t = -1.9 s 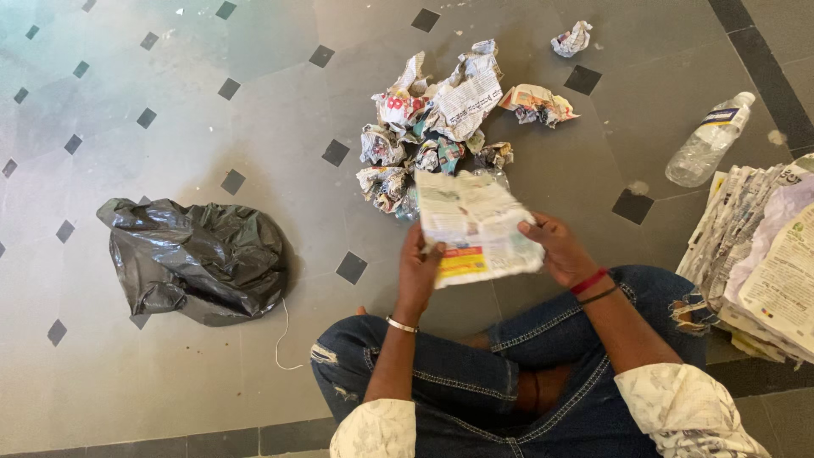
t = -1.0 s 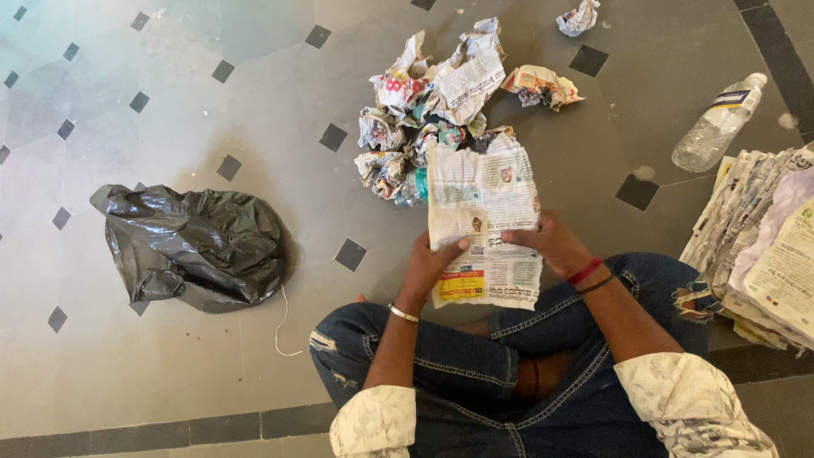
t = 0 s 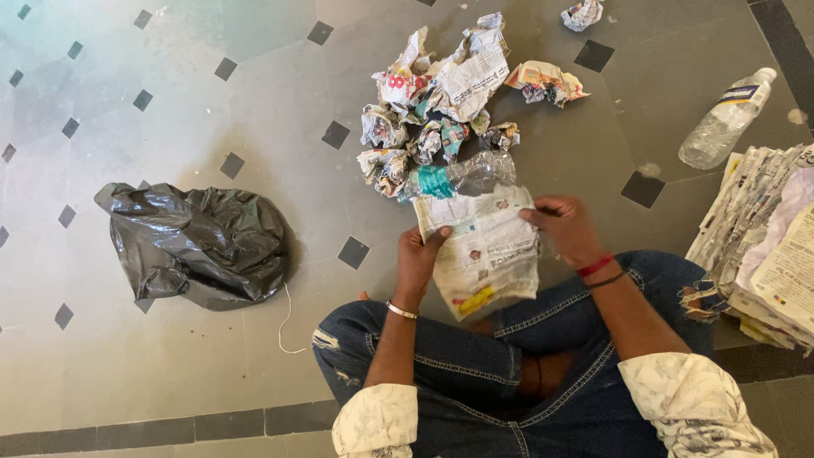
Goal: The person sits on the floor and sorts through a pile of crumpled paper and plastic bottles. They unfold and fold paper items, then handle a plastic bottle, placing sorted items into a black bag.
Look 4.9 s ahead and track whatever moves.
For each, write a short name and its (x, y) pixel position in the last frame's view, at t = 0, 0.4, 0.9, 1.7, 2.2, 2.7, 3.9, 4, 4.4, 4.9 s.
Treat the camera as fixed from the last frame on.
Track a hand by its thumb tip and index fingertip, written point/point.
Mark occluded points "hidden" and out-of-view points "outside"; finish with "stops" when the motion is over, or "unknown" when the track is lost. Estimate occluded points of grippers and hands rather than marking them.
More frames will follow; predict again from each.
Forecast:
newspaper sheet with yellow and red ad: (482, 248) (481, 253) (478, 251) (485, 203) (474, 218) (478, 200) (473, 218) (477, 225) (516, 217) outside
left hand: (448, 229)/(452, 229) (472, 249)/(471, 248) (422, 217)/(423, 235) (445, 231)/(445, 219) (429, 219)/(427, 230) (414, 218)/(412, 224) (439, 223)/(446, 225) (444, 225)/(449, 217) (457, 232)/(442, 195) (500, 247)/(496, 223)
right hand: (522, 217)/(517, 213) (504, 236)/(501, 228) (523, 208)/(518, 208) (539, 195)/(530, 195) (523, 211)/(522, 207) (523, 212)/(515, 212) (523, 209)/(513, 199) (504, 222)/(509, 192) (543, 236)/(559, 183) outside

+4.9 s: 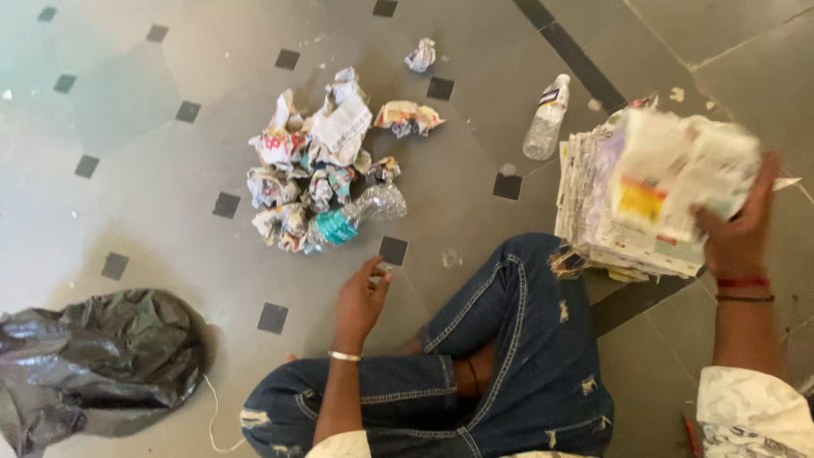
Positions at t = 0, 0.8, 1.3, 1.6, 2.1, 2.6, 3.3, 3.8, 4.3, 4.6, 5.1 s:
newspaper sheet with yellow and red ad: (682, 173) (710, 155) (672, 170) (635, 185) (589, 211) stops
clear plastic bottle with teal label: (356, 216) (356, 216) (356, 216) (356, 216) (356, 216) (348, 235) (373, 264) (363, 279) (359, 280) (358, 281) (368, 296)
left hand: (390, 278)/(380, 257) (398, 287)/(387, 263) (400, 289)/(390, 265) (399, 297)/(388, 274) (401, 302)/(389, 278) (401, 307)/(389, 283) (317, 284)/(285, 253) (294, 275)/(291, 265) (287, 272)/(296, 271) (292, 270)/(297, 272) (283, 282)/(287, 256)
right hand: (683, 205)/(764, 149) (727, 203)/(798, 162) (673, 216)/(722, 194) (626, 196)/(653, 173) (396, 250)/(384, 225) (386, 244)/(371, 204) (407, 258)/(384, 253) (397, 285)/(385, 264) (403, 297)/(387, 264) (402, 297)/(385, 256) (420, 321)/(387, 279)

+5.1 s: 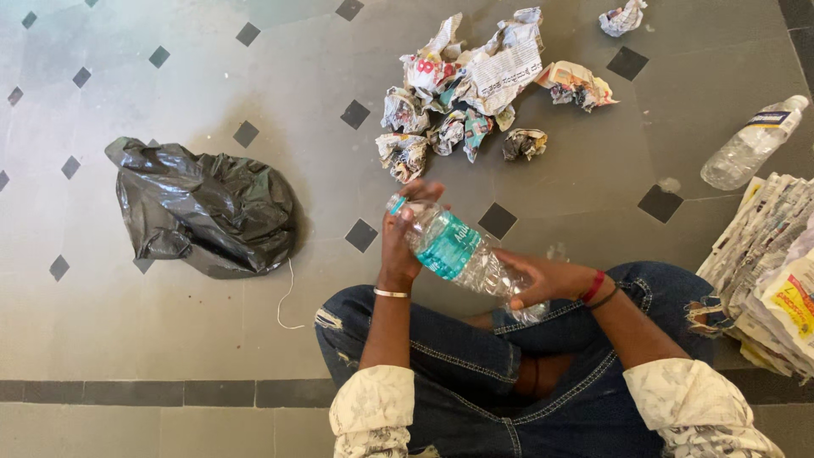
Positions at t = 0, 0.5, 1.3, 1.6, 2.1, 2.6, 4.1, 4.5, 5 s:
clear plastic bottle with teal label: (468, 258) (458, 259) (470, 252) (465, 257) (455, 238) (454, 239) (452, 248) (454, 240) (452, 239)
left hand: (409, 212)/(419, 189) (401, 195)/(411, 199) (411, 195)/(425, 193) (411, 200)/(426, 199) (386, 200)/(392, 204) (385, 203)/(392, 206) (395, 198)/(407, 203) (390, 200)/(401, 204) (390, 200)/(401, 200)
right hand: (513, 307)/(492, 250) (500, 314)/(478, 254) (499, 295)/(484, 246) (494, 288)/(478, 253) (483, 280)/(488, 212) (481, 275)/(486, 217) (476, 295)/(481, 231) (480, 287)/(485, 221) (476, 294)/(484, 224)

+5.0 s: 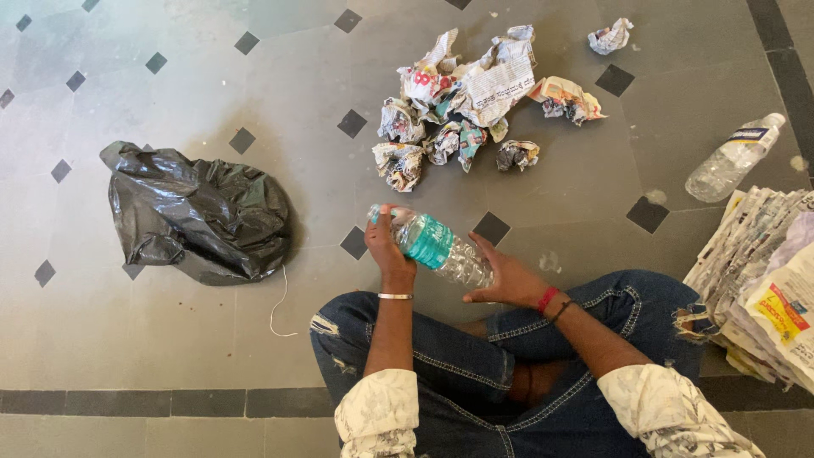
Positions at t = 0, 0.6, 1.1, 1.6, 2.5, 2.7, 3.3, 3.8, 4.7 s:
left hand: (384, 207)/(394, 208) (375, 212)/(389, 210) (379, 214)/(393, 216) (374, 226)/(390, 214) (421, 230)/(409, 215) (408, 229)/(397, 212) (398, 224)/(402, 212) (401, 226)/(393, 215) (404, 226)/(391, 221)
right hand: (465, 302)/(474, 234) (468, 294)/(474, 241) (468, 294)/(479, 249) (475, 285)/(480, 248) (475, 276)/(486, 248) (484, 269)/(481, 245) (475, 313)/(472, 257) (465, 309)/(473, 247) (461, 312)/(476, 249)

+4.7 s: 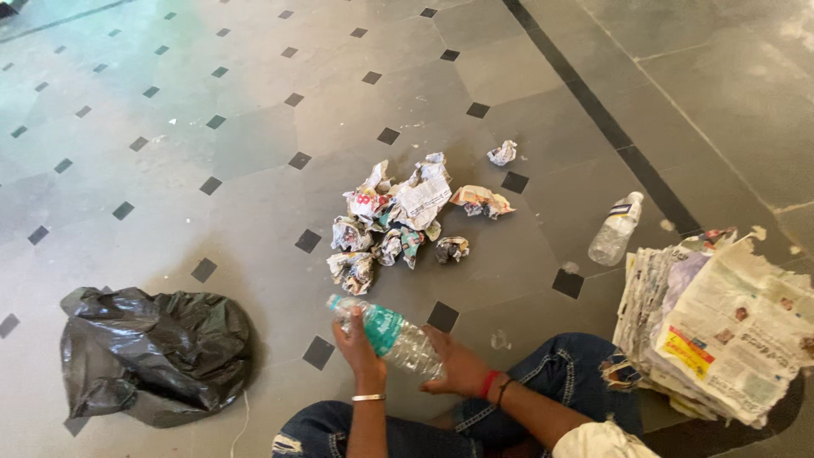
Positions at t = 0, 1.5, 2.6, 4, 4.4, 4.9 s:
clear plastic bottle with teal label: (392, 337) (404, 337) (412, 337) (410, 316) stops
left hand: (356, 312)/(344, 311) (342, 313)/(351, 321) (356, 305)/(365, 308) (378, 309)/(359, 287) stops
right hand: (422, 389)/(425, 324) (443, 373)/(435, 315) (455, 376)/(441, 316) (446, 345)/(444, 293) (446, 348)/(444, 296) (444, 356)/(442, 300)

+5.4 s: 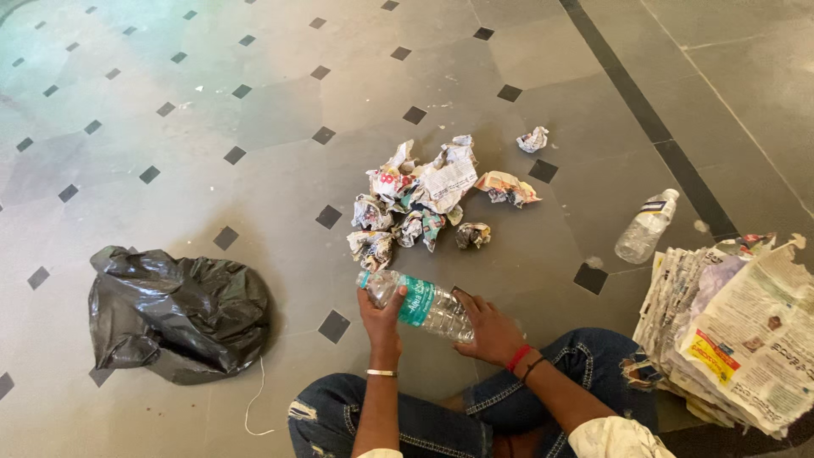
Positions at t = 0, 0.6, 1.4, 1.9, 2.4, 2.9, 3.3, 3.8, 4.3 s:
clear plastic bottle with teal label: (426, 305) (417, 318) (419, 327) (415, 328) (420, 314) (413, 319) (415, 322) (417, 317) (428, 302)
left hand: (403, 287)/(379, 274) (365, 290)/(373, 285) (366, 293)/(373, 291) (369, 287)/(377, 290) (368, 286)/(368, 285) (371, 292)/(367, 288) (373, 290)/(370, 288) (363, 289)/(368, 290) (385, 286)/(376, 281)
right hand: (456, 348)/(458, 290) (453, 360)/(450, 299) (455, 370)/(446, 312) (451, 375)/(447, 313) (454, 352)/(452, 294) (452, 362)/(443, 298) (454, 366)/(442, 301) (455, 356)/(450, 294) (464, 349)/(465, 291)

